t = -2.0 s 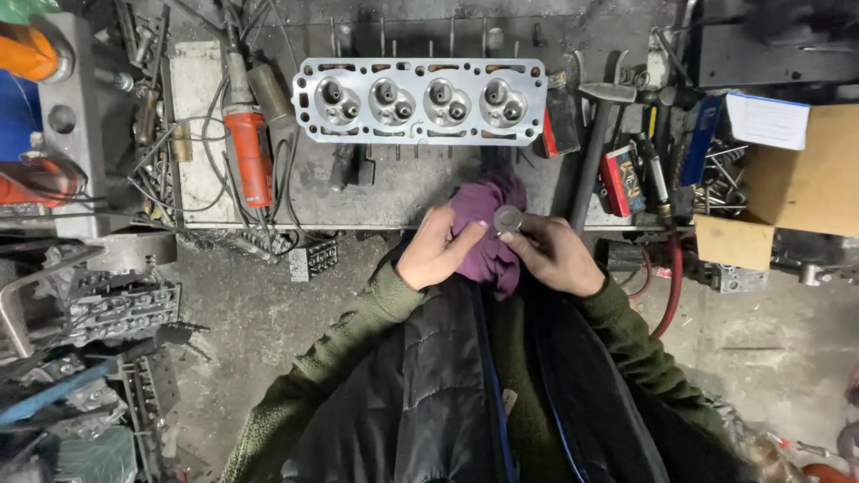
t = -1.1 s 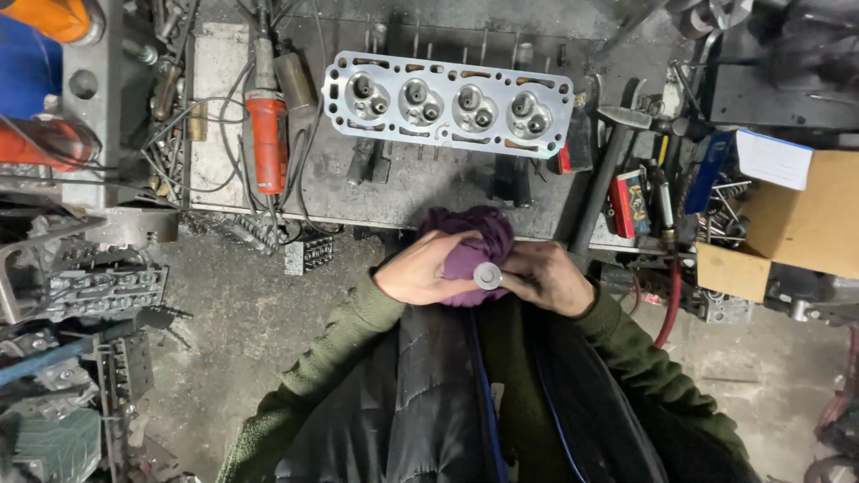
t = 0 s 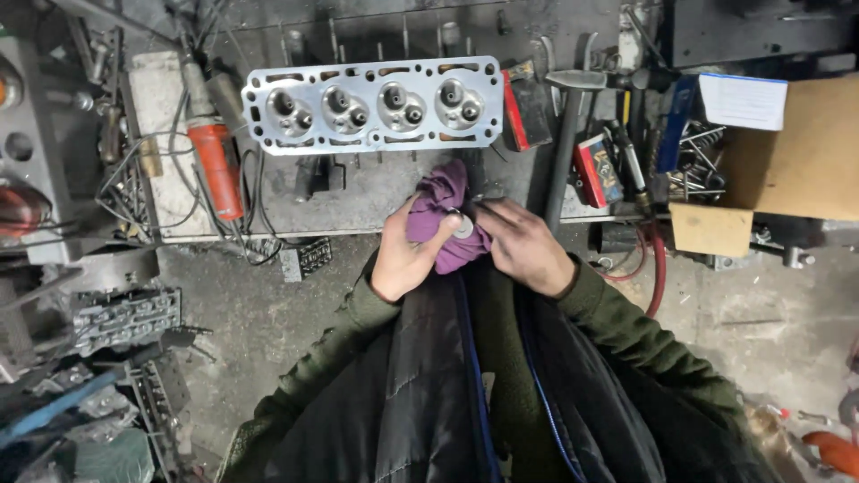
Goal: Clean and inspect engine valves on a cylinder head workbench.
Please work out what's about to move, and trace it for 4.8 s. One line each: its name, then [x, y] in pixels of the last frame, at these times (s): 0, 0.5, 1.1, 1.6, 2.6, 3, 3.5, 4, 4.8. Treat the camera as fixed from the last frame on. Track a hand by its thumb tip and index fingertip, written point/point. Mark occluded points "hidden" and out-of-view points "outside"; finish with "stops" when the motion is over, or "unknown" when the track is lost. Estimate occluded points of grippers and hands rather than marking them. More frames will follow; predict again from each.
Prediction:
purple rag: [446, 217] [401, 201] [417, 198] [413, 226] [423, 211] [423, 212] [401, 221] [401, 205] [403, 197]
small steel engine valve: hidden [455, 212] [478, 205] [541, 120] [500, 109] stops
small steel engine valve: [462, 225] [395, 210] [410, 213] [413, 213] [417, 213] [419, 212] [435, 197] [494, 101] [463, 103]
left hand: [456, 220]/[449, 202] [405, 212]/[396, 198] [424, 214]/[408, 202] [415, 217]/[409, 205] [422, 224]/[419, 205] [423, 224]/[423, 204] [408, 213]/[400, 195] [407, 212]/[396, 192] [415, 220]/[407, 194]
right hand: [492, 239]/[472, 210] [478, 214]/[479, 207] [488, 187]/[495, 216] [521, 126]/[528, 116] [477, 159]/[503, 106] [481, 150]/[501, 112] [451, 213]/[449, 193] [484, 107]/[491, 101] [454, 146]/[468, 100]

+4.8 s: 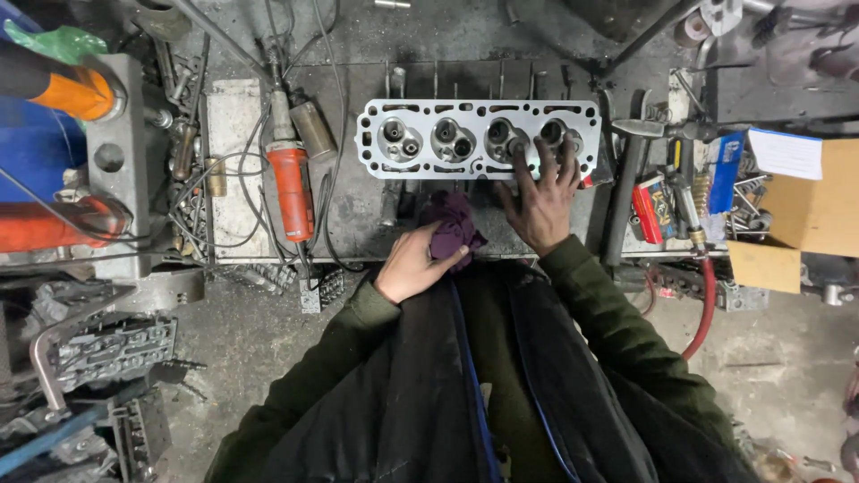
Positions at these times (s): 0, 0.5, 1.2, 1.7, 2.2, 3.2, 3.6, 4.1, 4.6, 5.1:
purple rag: [452, 228] [458, 231] [460, 228] [461, 227] [541, 254] [618, 278] [624, 270] [571, 264] [472, 244] [432, 239]
small steel engine valve: [518, 148] [485, 152] stops
large steel engine valve: hidden hidden hidden hidden hidden hidden [716, 272] [599, 267] [520, 264] [442, 260]
left hand: [464, 251]/[455, 226] [475, 255]/[449, 225] [491, 258]/[467, 227] [488, 255]/[467, 222] [512, 249]/[520, 246] [619, 307]/[625, 274] [616, 282]/[620, 268] [563, 255]/[577, 250] [453, 244]/[456, 225] [400, 243]/[413, 221]
right hand: [496, 185]/[516, 146] [493, 208]/[500, 175] [544, 170]/[565, 152] [546, 167]/[568, 137] [705, 242]/[706, 234] [720, 228]/[727, 237] [741, 279]/[722, 284] [606, 274]/[606, 259] [511, 267]/[487, 241] [447, 234]/[437, 206]

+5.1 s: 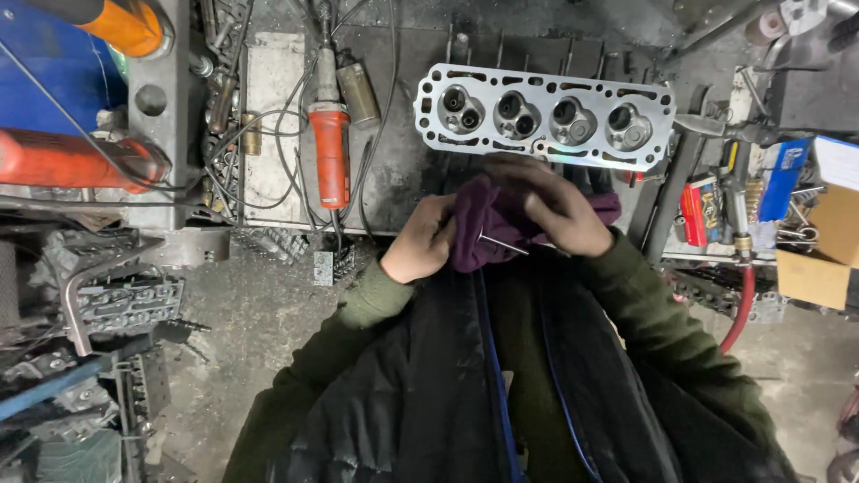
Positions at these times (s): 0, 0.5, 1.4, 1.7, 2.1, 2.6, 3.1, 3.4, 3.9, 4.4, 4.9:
purple rag: [494, 221] [522, 211] [525, 220] [532, 249] [491, 244] [478, 240] [524, 241] [516, 238] [513, 234] [546, 246] [615, 259]
large steel engine valve: [501, 244] [529, 235] [573, 220] [560, 237] [541, 261] [501, 243] [606, 161] [601, 136] [596, 125] [588, 124] [628, 121]
left hand: [458, 222]/[475, 200] [463, 193]/[467, 168] [525, 199]/[538, 184] [525, 244]/[522, 240] [477, 220]/[489, 206] [461, 228]/[470, 217] [492, 263]/[507, 241] [482, 252]/[500, 238] [478, 243]/[502, 218] [534, 247]/[552, 238] [623, 268]/[639, 257]
right hand: [512, 217]/[504, 187] [483, 221]/[482, 205] [543, 207]/[531, 216] [535, 214]/[528, 223] [520, 248]/[516, 230] [506, 233]/[506, 214] [584, 186]/[585, 148] [582, 149]/[591, 141] [578, 147]/[593, 116] [544, 171]/[570, 134] [712, 230]/[729, 218]

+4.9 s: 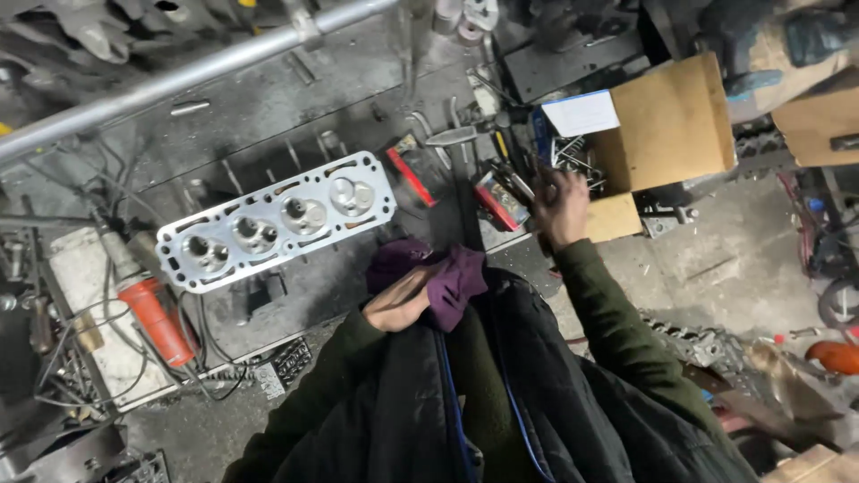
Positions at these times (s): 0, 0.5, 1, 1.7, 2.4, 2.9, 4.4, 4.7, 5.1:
purple rag: [440, 278] [482, 268] [482, 247] [429, 280] [358, 317] [336, 315] [321, 335] [301, 324] [305, 326]
small steel engine valve: hidden hidden hidden [448, 247] hidden hidden [311, 358] [279, 351] [247, 349]
left hand: [444, 285]/[463, 262] [500, 273]/[503, 234] [484, 243]/[496, 229] [417, 278]/[430, 266] [322, 336]/[327, 338] [287, 329]/[268, 325] [268, 343]/[280, 310] [254, 326]/[274, 300] [273, 328]/[284, 321]
right hand: [540, 187]/[546, 170] [577, 179]/[581, 169] [595, 163]/[600, 170] [460, 276]/[447, 262] [356, 327]/[350, 324] [334, 332]/[328, 328] [349, 325]/[357, 312] [327, 307]/[349, 337] [331, 312]/[306, 304]

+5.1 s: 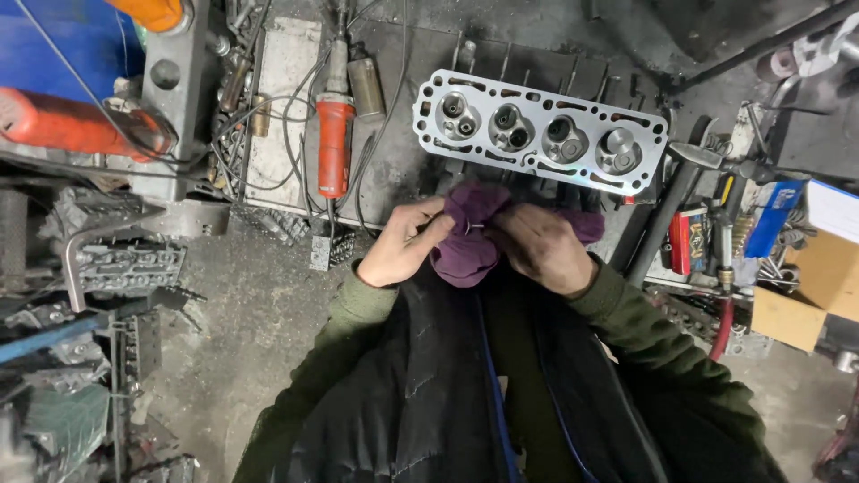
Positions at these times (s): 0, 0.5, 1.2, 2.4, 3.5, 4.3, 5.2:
purple rag: [470, 237] [477, 213] [493, 226] [529, 215] [661, 308] [687, 276] [542, 241]
small steel engine valve: [475, 228] [491, 203] [560, 138] [527, 129] [529, 149] stops
large steel engine valve: hidden hidden hidden hidden hidden [752, 303] [571, 246]
left hand: [452, 220]/[458, 221] [475, 207]/[467, 197] [472, 227]/[461, 234] [496, 182]/[527, 126] [698, 314]/[718, 312] [717, 287]/[728, 287] [532, 262]/[534, 247]
right hand: [503, 243]/[497, 221] [508, 220]/[502, 192] [538, 140]/[545, 136] [534, 158]/[574, 123] [728, 277]/[735, 272] [768, 312]/[762, 299] [556, 276]/[566, 230]

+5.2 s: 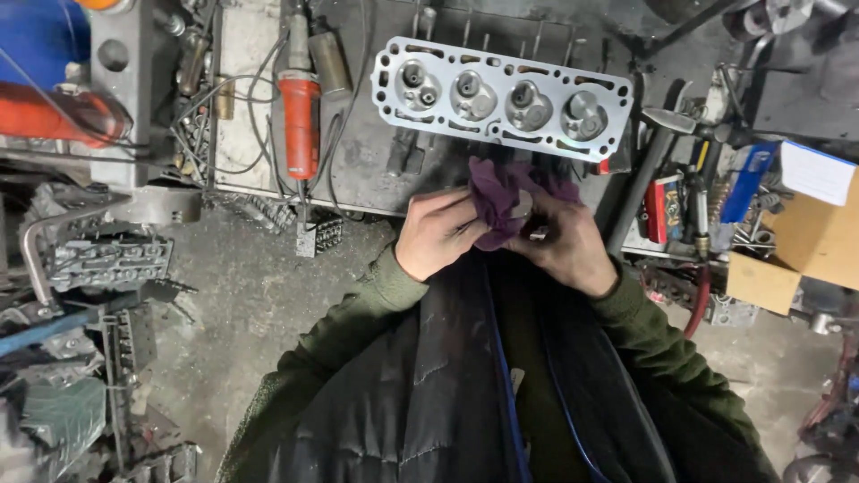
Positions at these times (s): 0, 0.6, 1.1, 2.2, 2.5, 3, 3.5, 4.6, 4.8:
purple rag: [499, 204] [490, 222] [500, 203] [471, 205] [489, 198] [484, 201] [497, 184] [506, 183] [505, 185]
large steel engine valve: [522, 205] [515, 238] hidden [505, 218] [498, 220] [515, 206] hidden hidden [531, 202]
left hand: [484, 223]/[483, 207] [473, 209]/[469, 195] [488, 196]/[487, 179] [451, 173]/[455, 175] [452, 195]/[461, 186] [458, 193]/[470, 177] [480, 187]/[485, 158] [491, 185]/[485, 170] [496, 190]/[494, 175]
right hand: [511, 237]/[519, 190] [535, 227]/[509, 221] [501, 201]/[498, 193] [484, 225]/[519, 193] [507, 206]/[521, 242] [515, 206]/[515, 200] [522, 187]/[530, 228] [547, 188]/[534, 218] [523, 205]/[532, 199]

